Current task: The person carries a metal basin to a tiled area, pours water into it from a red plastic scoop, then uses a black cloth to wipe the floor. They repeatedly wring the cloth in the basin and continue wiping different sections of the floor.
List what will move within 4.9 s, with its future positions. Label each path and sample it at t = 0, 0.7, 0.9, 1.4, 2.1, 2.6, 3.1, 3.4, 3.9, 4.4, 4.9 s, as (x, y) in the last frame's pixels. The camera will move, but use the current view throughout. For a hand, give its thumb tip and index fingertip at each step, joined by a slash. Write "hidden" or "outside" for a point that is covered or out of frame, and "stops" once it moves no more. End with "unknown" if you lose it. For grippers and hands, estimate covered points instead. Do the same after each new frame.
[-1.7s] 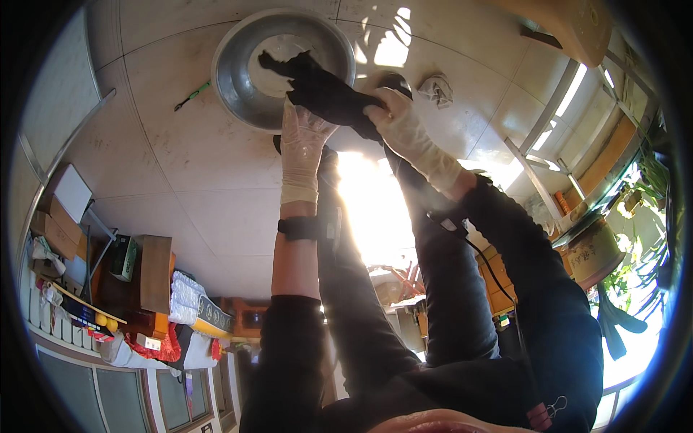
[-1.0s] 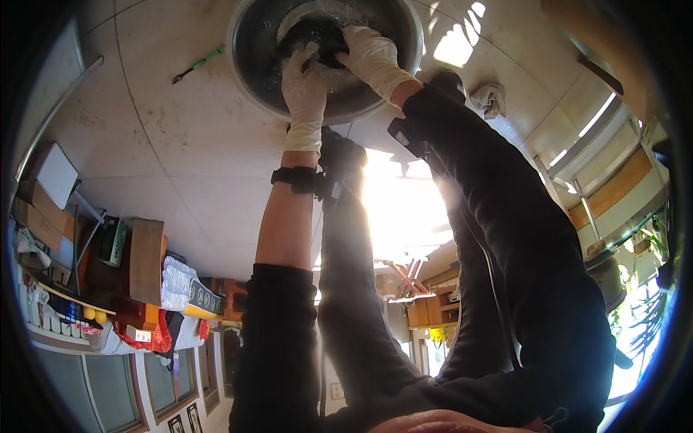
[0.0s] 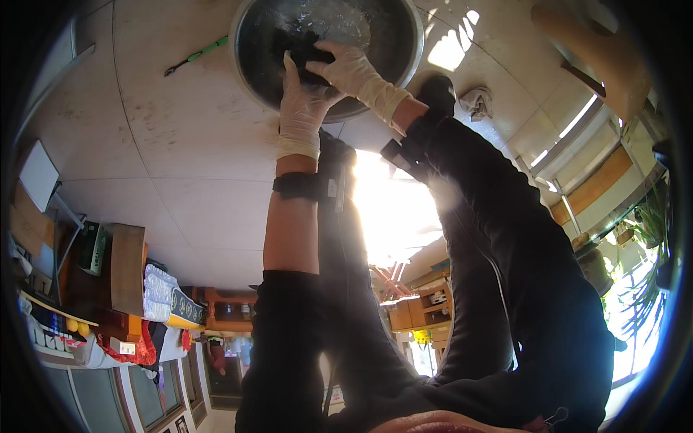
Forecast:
black cloth: (304, 55) (312, 52) (296, 72) (319, 47) (305, 40) (300, 69) (315, 43) (317, 61) (351, 121) (327, 110) (337, 100)
left hand: (290, 64)/(304, 59) (295, 68)/(287, 71) (281, 63)/(302, 60) (295, 73)/(270, 66) (310, 72)/(308, 67) (280, 60)/(301, 54) (295, 71)/(291, 69) (296, 62)/(312, 56) (310, 106)/(328, 84) (367, 117)/(357, 93) (361, 113)/(353, 105)
right hand: (304, 64)/(316, 50) (326, 44)/(330, 25) (283, 83)/(291, 76) (336, 27)/(346, 14) (287, 68)/(301, 72) (296, 84)/(302, 79) (321, 43)/(338, 34) (328, 78)/(326, 56) (316, 75)/(308, 55) (270, 78)/(272, 70) (294, 57)/(288, 51)

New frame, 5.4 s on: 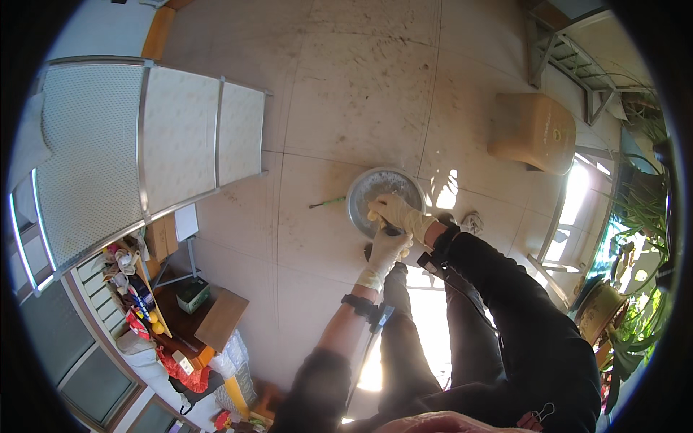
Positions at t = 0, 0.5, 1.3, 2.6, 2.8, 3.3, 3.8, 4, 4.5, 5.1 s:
black cloth: (390, 227) (331, 130) outside hidden hidden hidden hidden hidden hidden hidden
light grey cloth: (472, 222) (472, 222) (472, 223) (393, 206) (388, 206) (389, 206) (388, 216) (381, 222) (383, 210) (384, 210)
left hand: (411, 234)/(406, 229) (405, 242)/(387, 230) (274, 110)/(278, 106) (371, 225)/(372, 224) (375, 227)/(376, 226) (381, 216)/(384, 211) (373, 218)/(370, 222) (378, 214)/(371, 211) (364, 217)/(371, 214) (378, 215)/(376, 207)
right hand: (370, 209)/(372, 212) (370, 227)/(371, 217) (475, 221)/(472, 226) (396, 206)/(402, 202) (392, 207)/(395, 203) (376, 214)/(381, 219) (387, 202)/(393, 199) (377, 211)/(382, 212) (387, 191)/(394, 187) (384, 193)/(390, 191)

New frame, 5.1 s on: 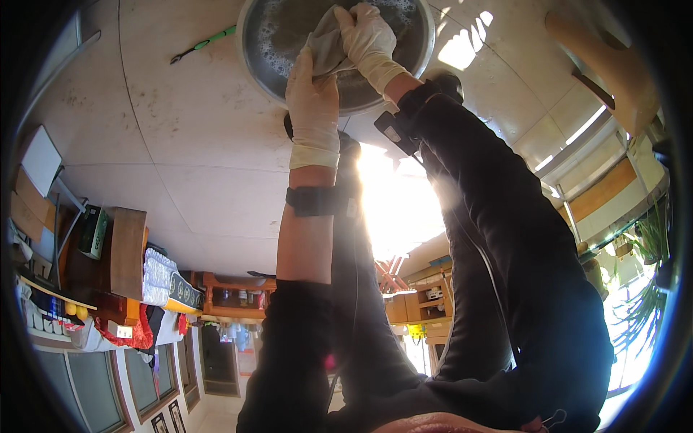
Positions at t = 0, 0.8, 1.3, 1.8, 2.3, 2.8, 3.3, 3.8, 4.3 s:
light grey cloth: (328, 45) (339, 55) (351, 76) (335, 83) (346, 96) (343, 65) (396, 227) (343, 118) (312, 129)
left hand: (319, 59)/(313, 42) (335, 66)/(324, 53) (356, 78)/(348, 68) (390, 106)/(376, 84) (374, 100)/(363, 89) (385, 96)/(366, 80) (393, 204)/(414, 196) (391, 163)/(374, 143) (356, 175)/(331, 153)
right hand: (335, 13)/(347, 12) (335, 16)/(350, 26) (337, 75)/(346, 51) (312, 83)/(310, 55) (305, 52)/(297, 49) (333, 24)/(326, 33) (328, 158)/(281, 152) (326, 112)/(331, 79) (308, 128)/(323, 70)

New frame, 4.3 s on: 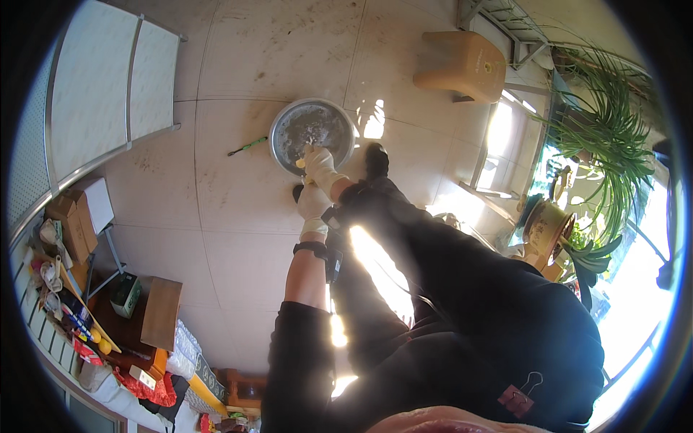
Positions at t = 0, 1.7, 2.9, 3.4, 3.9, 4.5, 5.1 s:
light grey cloth: (309, 175) (296, 173) (133, 0) (121, 6) hidden hidden hidden
beige plastic stool: (466, 66) (466, 44) outside hidden hidden hidden hidden
left hand: (331, 187)/(318, 183) (316, 176)/(295, 182) outside/(141, 1) outside/(131, 1) unknown
right hand: (306, 179)/(309, 151) (447, 68)/(442, 71) outside outside unknown

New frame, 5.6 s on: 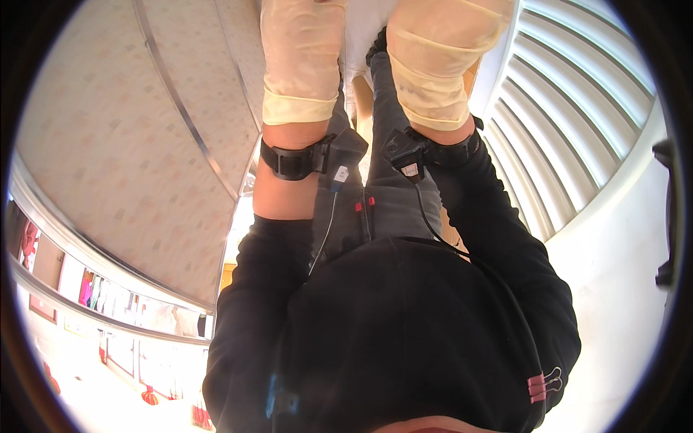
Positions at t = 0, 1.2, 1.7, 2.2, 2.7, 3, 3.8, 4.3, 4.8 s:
light grey cloth: hidden (298, 62) (326, 84) (332, 85) (332, 75) (329, 75) (332, 71) (329, 68) (324, 57)
left hand: outside (281, 67)/(284, 45) (330, 114)/(346, 64) (326, 108)/(349, 76) (345, 89)/(348, 59) (337, 92)/(342, 59) (347, 89)/(340, 56) (342, 86)/(337, 55) (339, 63)/(336, 49)

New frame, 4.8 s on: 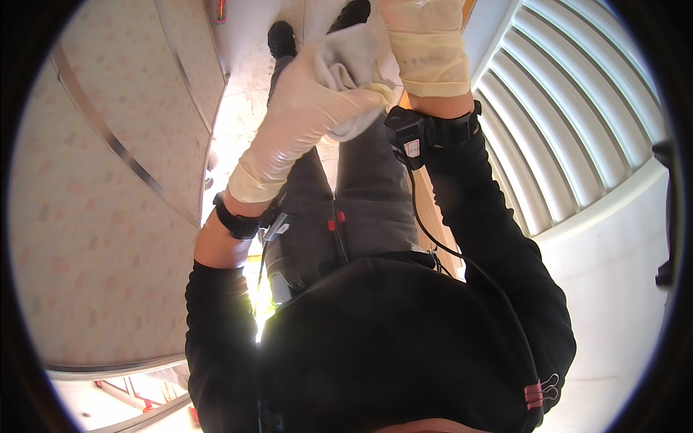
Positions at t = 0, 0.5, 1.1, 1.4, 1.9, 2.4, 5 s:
light grey cloth: (352, 74) (244, 50) (281, 42) (292, 19) outside hidden hidden
beige plastic stool: (381, 180) (381, 180) (339, 104) (339, 91) (322, 70) (314, 53) hidden
left hand: (378, 90)/(366, 62) (256, 45)/(257, 32) (300, 46)/(277, 39) (312, 30)/(289, 17) outside unknown
right hand: outside (425, 16)/(412, 12) (324, 92)/(332, 100) (321, 96)/(330, 97) (318, 69)/(323, 71) outside outside

